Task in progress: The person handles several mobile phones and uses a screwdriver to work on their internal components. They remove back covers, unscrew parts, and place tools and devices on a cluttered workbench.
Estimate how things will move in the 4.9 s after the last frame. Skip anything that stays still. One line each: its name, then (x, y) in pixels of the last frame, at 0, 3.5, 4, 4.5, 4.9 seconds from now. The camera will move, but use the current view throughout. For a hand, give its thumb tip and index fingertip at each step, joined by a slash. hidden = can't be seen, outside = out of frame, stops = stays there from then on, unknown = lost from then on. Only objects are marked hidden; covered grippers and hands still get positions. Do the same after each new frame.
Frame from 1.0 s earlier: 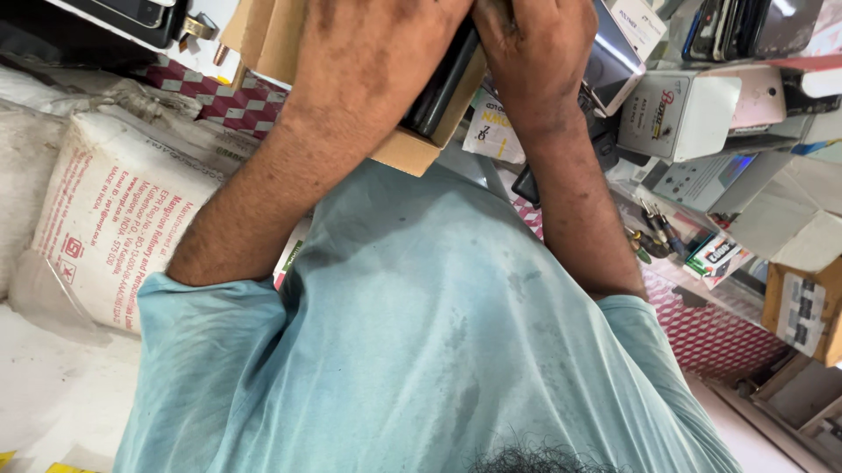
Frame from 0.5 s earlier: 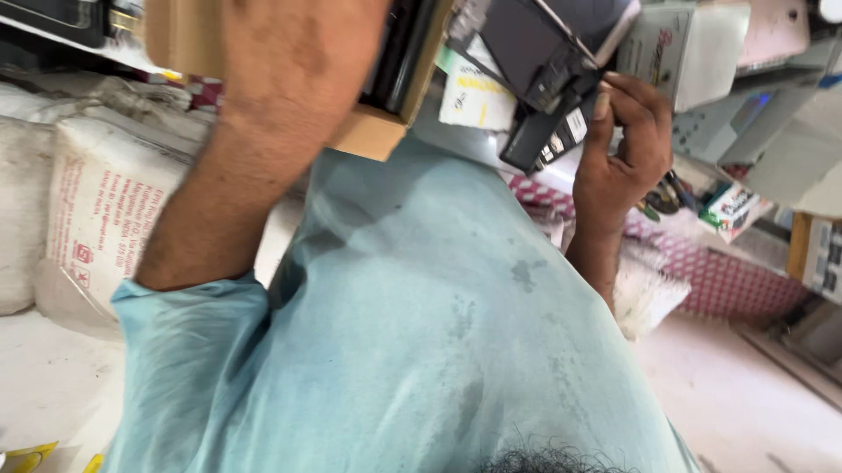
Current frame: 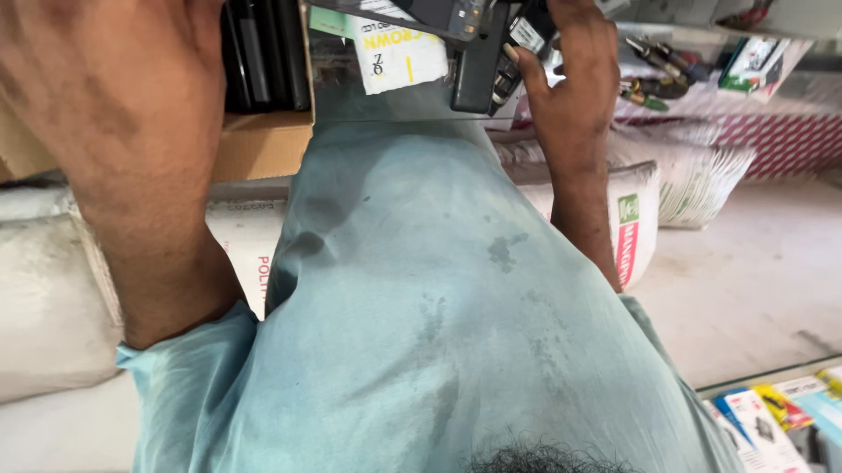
brown cardboard box of phones: (210, 72) (125, 33) (137, 57) (109, 49) (109, 49)
black phone back cover: (476, 68) (476, 68) (476, 68) (476, 68) (398, 18)
small black phone body: (518, 55) (454, 70) (454, 70) (454, 70) (422, 66)
left hand: (193, 31)/outside outside outside (378, 50)/(350, 7) (401, 58)/(369, 39)
right hand: (514, 48)/outside outside (564, 56)/(555, 51) (475, 74)/(483, 32) (419, 56)/(406, 17)

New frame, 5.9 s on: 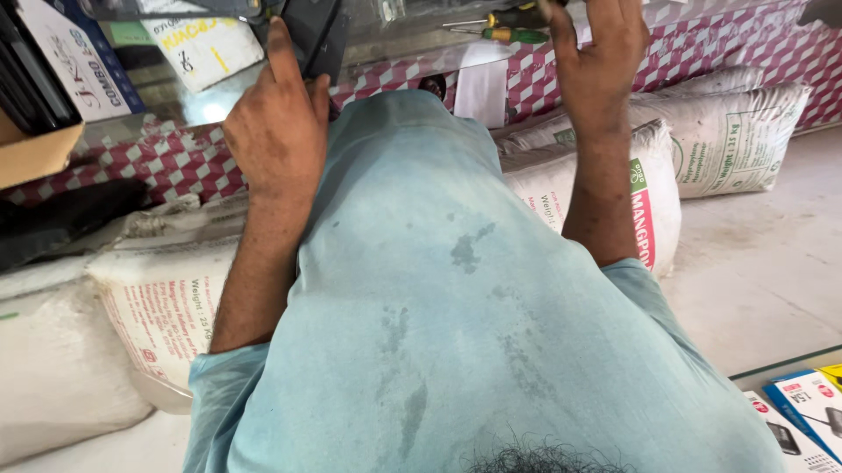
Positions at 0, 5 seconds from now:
black phone back cover: (305, 26) (258, 15)
left hand: (325, 84)/(270, 25) outside/(389, 6)

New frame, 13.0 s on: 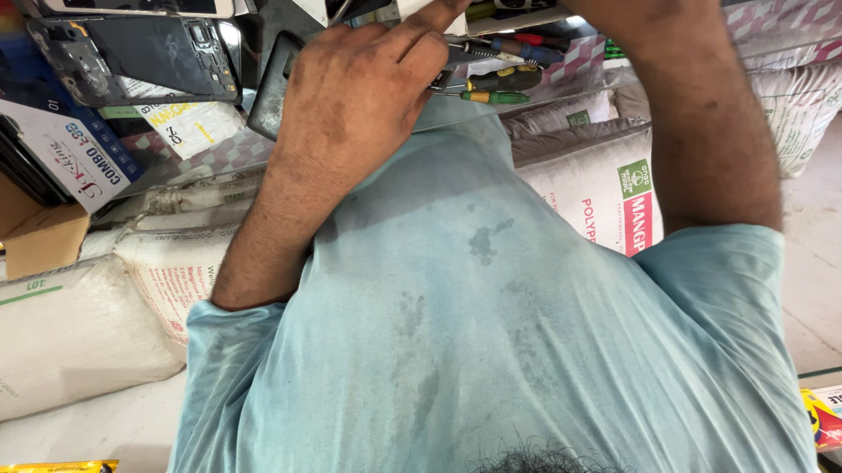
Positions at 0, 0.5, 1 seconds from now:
left hand: (420, 64)/(412, 65) (424, 64)/(418, 63) (521, 51)/(521, 18)

